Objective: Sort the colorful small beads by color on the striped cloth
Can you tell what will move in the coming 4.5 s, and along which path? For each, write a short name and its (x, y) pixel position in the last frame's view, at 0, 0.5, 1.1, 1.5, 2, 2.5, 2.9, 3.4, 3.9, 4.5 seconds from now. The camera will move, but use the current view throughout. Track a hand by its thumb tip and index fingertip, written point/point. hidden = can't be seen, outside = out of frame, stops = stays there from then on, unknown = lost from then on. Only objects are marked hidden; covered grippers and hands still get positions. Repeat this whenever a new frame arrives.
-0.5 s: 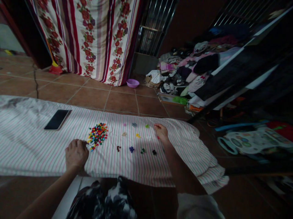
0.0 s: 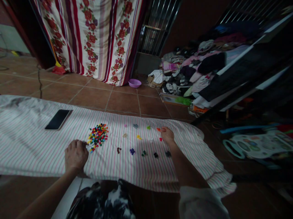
small beige bead: hidden hidden hidden hidden hidden hidden (107, 131) (114, 129) (127, 130) (129, 134)
right hand: (163, 130)/(160, 129) (163, 131)/(160, 128) (162, 129)/(160, 127) (141, 126)/(138, 124) (114, 132)/(112, 133) (108, 133)/(108, 135) (108, 132)/(107, 134) (115, 129)/(114, 128) (129, 131)/(126, 131) (130, 135)/(129, 135)

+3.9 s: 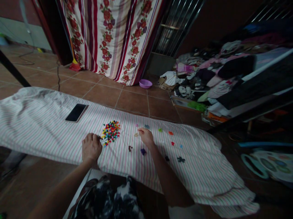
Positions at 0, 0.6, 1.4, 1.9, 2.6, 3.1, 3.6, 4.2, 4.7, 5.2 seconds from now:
small dark green bead: hidden hidden hidden hidden hidden hidden (121, 133) (158, 158) (156, 158) (155, 155)
left hand: (98, 140)/(98, 139) (98, 139)/(97, 139) (98, 139)/(97, 139) (98, 139)/(98, 139) (98, 139)/(98, 139) (98, 139)/(97, 139) (97, 139)/(97, 139) (100, 157)/(94, 147) (101, 161)/(95, 156) (102, 161)/(99, 158)
right hand: (141, 132)/(137, 131) (141, 135)/(140, 135) (141, 137)/(138, 137) (134, 134)/(130, 134) (114, 131)/(111, 132) (111, 130)/(111, 131) (122, 135)/(119, 133) (162, 163)/(157, 159) (160, 163)/(154, 159) (158, 158)/(156, 153)

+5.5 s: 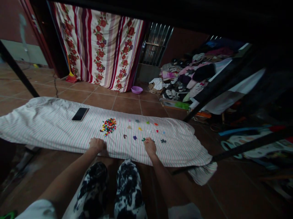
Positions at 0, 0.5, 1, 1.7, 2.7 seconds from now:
small red bead: hidden hidden hidden (115, 128) (149, 130)
right hand: (147, 142)/(145, 140) (139, 136)/(137, 134) (118, 132)/(115, 129) (115, 130)/(114, 129) (150, 131)/(148, 129)

